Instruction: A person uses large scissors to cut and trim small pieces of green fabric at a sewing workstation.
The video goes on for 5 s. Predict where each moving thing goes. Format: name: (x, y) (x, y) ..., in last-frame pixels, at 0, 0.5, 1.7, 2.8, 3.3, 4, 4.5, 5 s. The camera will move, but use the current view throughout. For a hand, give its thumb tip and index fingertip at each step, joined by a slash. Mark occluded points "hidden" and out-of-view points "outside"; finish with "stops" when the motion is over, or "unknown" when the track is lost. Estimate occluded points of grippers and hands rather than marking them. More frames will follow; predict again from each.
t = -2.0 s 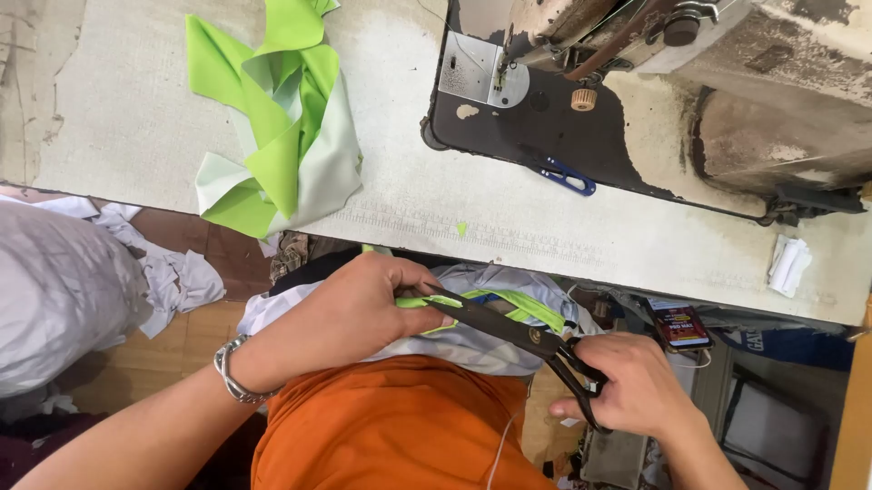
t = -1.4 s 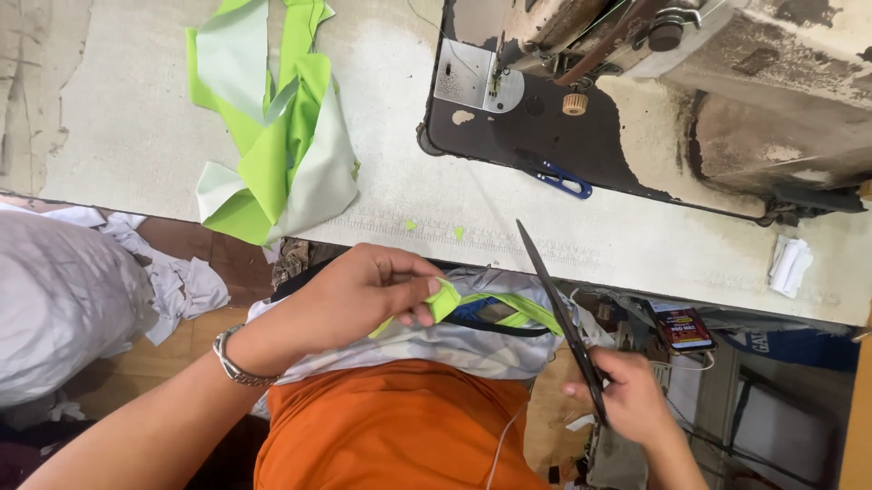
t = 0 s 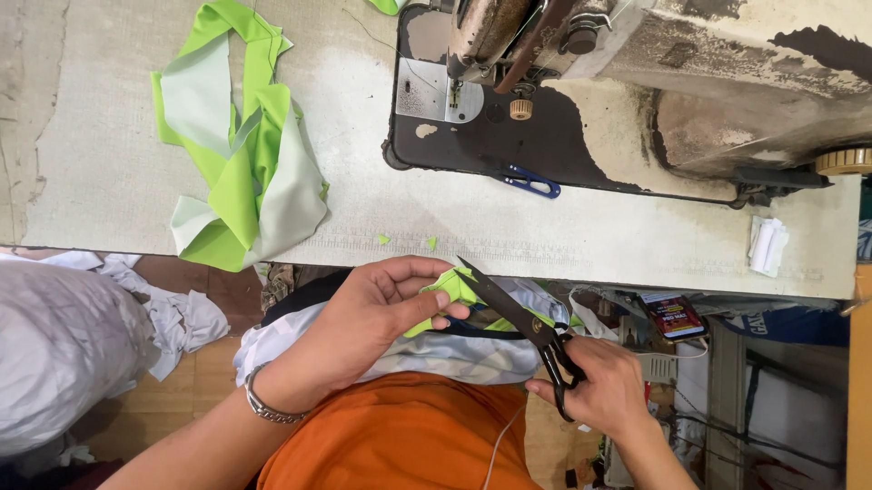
large black scissors: (531, 327) (534, 325) (647, 315) (416, 305) (458, 305) (463, 309) (434, 260) (442, 274)
green fabric collar piece: (444, 293) (443, 294) (612, 192) (593, 194) stops
green fabric collar piece: (266, 204) (266, 204) (266, 204) (266, 204) (322, 277) (287, 290) (292, 279) (308, 288)
green fabric collar piece: (215, 79) (215, 79) (215, 79) (137, 55) (178, 116) stops
left hand: (447, 297)/(459, 277) (441, 287)/(453, 272) (559, 242)/(572, 224) (234, 138)/(215, 124) (321, 276)/(343, 245) (299, 286)/(249, 247) (295, 282)/(279, 259) (312, 296)/(301, 277)
right hand: (526, 382)/(581, 377) (530, 382)/(580, 379) (577, 358)/(570, 360) (438, 359)/(434, 379) (477, 356)/(467, 379) (490, 380)/(494, 365) (479, 310)/(483, 285) (476, 331)/(509, 294)

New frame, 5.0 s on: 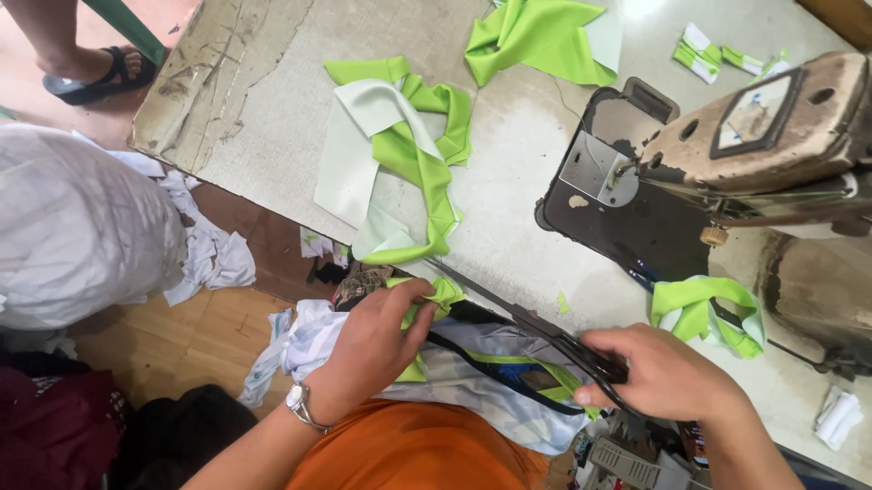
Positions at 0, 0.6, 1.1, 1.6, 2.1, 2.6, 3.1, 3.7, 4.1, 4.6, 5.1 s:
large black scissors: (545, 331) (640, 359) (564, 396) (511, 406) (501, 392) (510, 399) (530, 413) (524, 403) (543, 414) (549, 427) (543, 424)
green fabric collar piece: (429, 302) (468, 316) (478, 307) (480, 303) (485, 303) (501, 314) (513, 324) (518, 326) (522, 331) (518, 337) (519, 338)
left hand: (429, 310)/(428, 290) (469, 321)/(459, 310) (484, 313)/(462, 278) (482, 315)/(458, 286) (491, 320)/(466, 290) (504, 328)/(481, 296) (525, 337)/(504, 297) (532, 338)/(508, 302) (533, 344)/(526, 304) (536, 375)/(534, 311) (537, 377)/(539, 308)
right hand: (568, 401)/(607, 376) (639, 401)/(649, 414) (547, 468)/(543, 452) outside/(521, 486) (484, 472)/(527, 477) (482, 461)/(497, 461) outside/(514, 474) (512, 484)/(507, 460) outside/(524, 472) outside/(555, 489) outside

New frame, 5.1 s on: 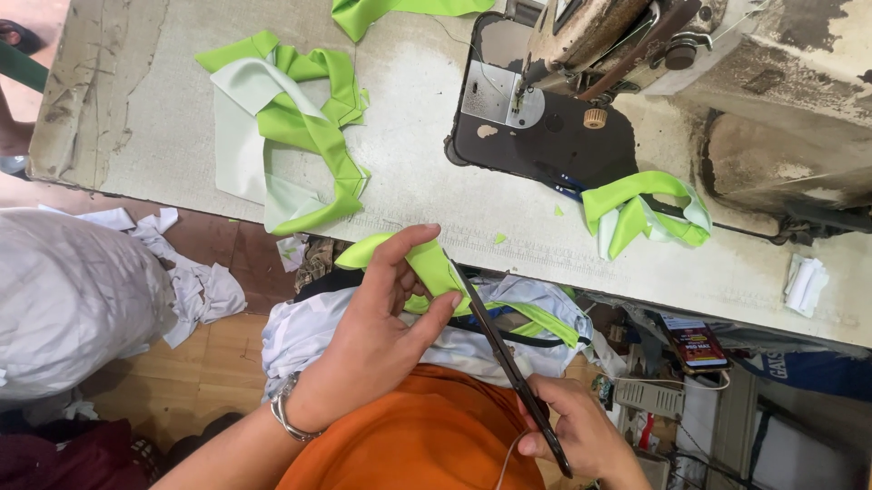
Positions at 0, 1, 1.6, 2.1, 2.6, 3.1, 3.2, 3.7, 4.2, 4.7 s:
large black scissors: (504, 357) (536, 327) (552, 317) (554, 320) (559, 321) (504, 346) (497, 348) (481, 367) (488, 376) (488, 385)
green fabric collar piece: (428, 267) (431, 275) (433, 284) (430, 285) (388, 272) (325, 263) (313, 272) (378, 289) (400, 292) (403, 295)
left hand: (452, 299)/(436, 233) (453, 314)/(433, 228) (452, 320)/(438, 222) (451, 321)/(443, 221) (394, 305)/(404, 262) (315, 267)/(328, 245) (331, 272)/(339, 261) (374, 306)/(385, 262) (382, 306)/(389, 284) (384, 296)/(399, 294)
right hand: (521, 436)/(528, 422) (539, 393)/(599, 375) (569, 374)/(615, 342) (576, 366)/(620, 350) (545, 379)/(571, 379) (503, 400)/(531, 401) (495, 406)/(527, 403) (489, 437)/(531, 414) (530, 450)/(526, 446) (538, 455)/(531, 442)

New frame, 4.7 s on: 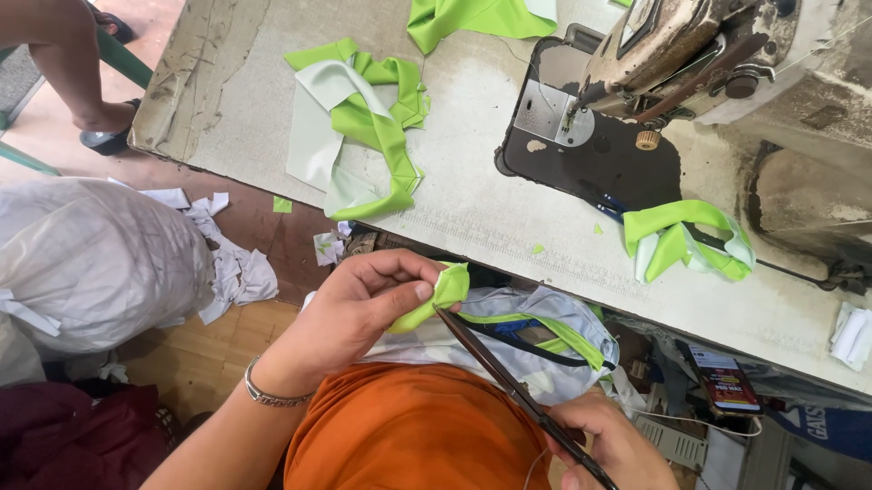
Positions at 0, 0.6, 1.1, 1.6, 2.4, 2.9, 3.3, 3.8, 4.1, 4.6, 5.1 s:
large black scissors: (515, 389) (513, 394) (637, 353) (625, 371) (479, 246) (497, 254) (504, 275) (488, 311) (484, 313) (502, 278) (511, 293)
green fabric collar piece: (443, 291) (460, 308) (514, 248) (705, 192) (701, 214) stops
green fabric collar piece: (373, 171) (373, 171) (373, 171) (373, 171) (379, 196) (393, 209) (393, 209) (393, 209) (397, 190) stops
green fabric collar piece: (343, 90) (343, 90) (343, 90) (343, 90) (343, 90) (348, 97) (376, 126) (393, 58) (386, 69) stops
left hand: (431, 285)/(444, 285) (454, 300)/(466, 306) (544, 257)/(560, 232) (703, 282)/(741, 273) (390, 210)/(391, 192) (390, 172)/(393, 169) (391, 159)/(424, 157) (404, 141)/(434, 113) (400, 173)/(396, 162) (378, 174)/(388, 178) (372, 163)/(383, 174)
right hand: (562, 461)/(552, 452) (527, 461)/(539, 447) (603, 411)/(593, 423) (581, 413)/(582, 427) (491, 303)/(503, 312) (500, 307)/(506, 317) (508, 334)/(516, 344) (507, 373)/(528, 379) (501, 379)/(526, 387) (524, 316)/(543, 345) (514, 360)/(544, 335)

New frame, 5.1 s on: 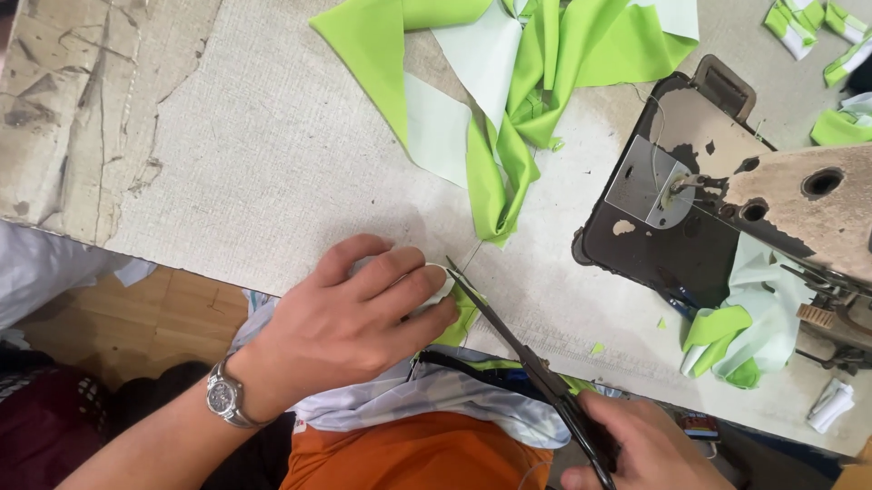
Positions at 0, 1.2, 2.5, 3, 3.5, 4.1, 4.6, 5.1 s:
large black scissors: (542, 373) (561, 374) (474, 371) (523, 372) (527, 362) (535, 369) (591, 417) (628, 429)
green fabric collar piece: (452, 308) (435, 300) (421, 297) (417, 300) (411, 299) (417, 320) (492, 396) (528, 413)
left hand: (434, 299)/(443, 305) (439, 287)/(432, 287) (417, 310)/(415, 291) (423, 313)/(409, 294) (429, 310)/(400, 271) (429, 330)/(423, 324) (527, 451)/(544, 438) (582, 472)/(582, 466)
right hand: (556, 479)/(576, 427) (583, 476)/(570, 457) (471, 466)/(485, 449) (520, 468)/(528, 449) (526, 433)/(580, 429) (522, 442)/(570, 438) (596, 484)/(656, 486) (617, 486)/outside

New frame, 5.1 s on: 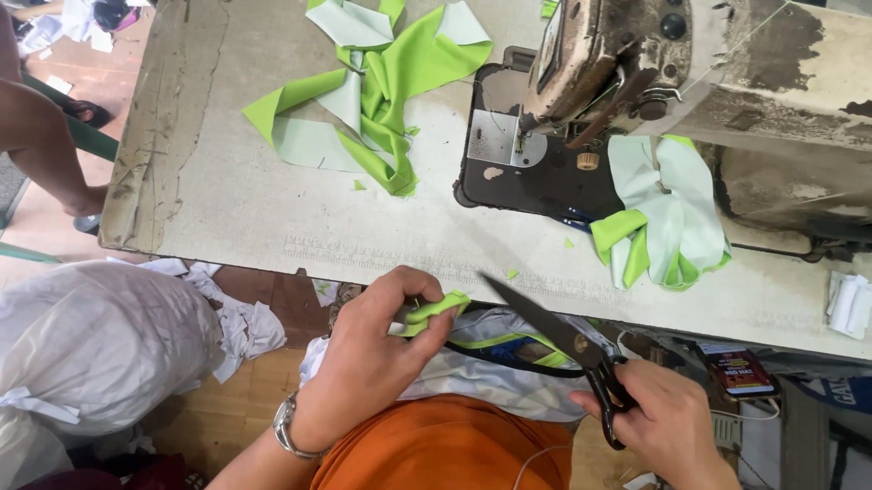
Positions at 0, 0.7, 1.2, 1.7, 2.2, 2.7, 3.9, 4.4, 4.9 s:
large black scissors: (575, 343) (603, 367) (608, 367) (613, 366) (689, 383) (648, 361) (522, 322) (504, 367) (508, 366)
green fabric collar piece: (433, 310) (531, 320) (537, 327) (536, 324) (683, 268) (643, 206) stops
green fabric collar piece: (327, 125) (327, 125) (327, 125) (327, 125) (327, 125) (327, 125) (353, 217) (352, 223) (353, 225)
left hand: (445, 316)/(432, 302) (562, 323)/(565, 300) (578, 333)/(566, 318) (576, 331)/(568, 317) (719, 294)/(729, 274) (458, 188)/(459, 172) (390, 253)/(393, 238) (397, 250)/(392, 225) (398, 251)/(393, 252)
right hand: (577, 397)/(626, 404) (591, 427)/(641, 422) (596, 426)/(644, 419) (609, 418)/(656, 429) (646, 426)/(657, 435) (609, 421)/(617, 413) (554, 387)/(545, 410) (522, 452)/(531, 454) (559, 405)/(535, 433)

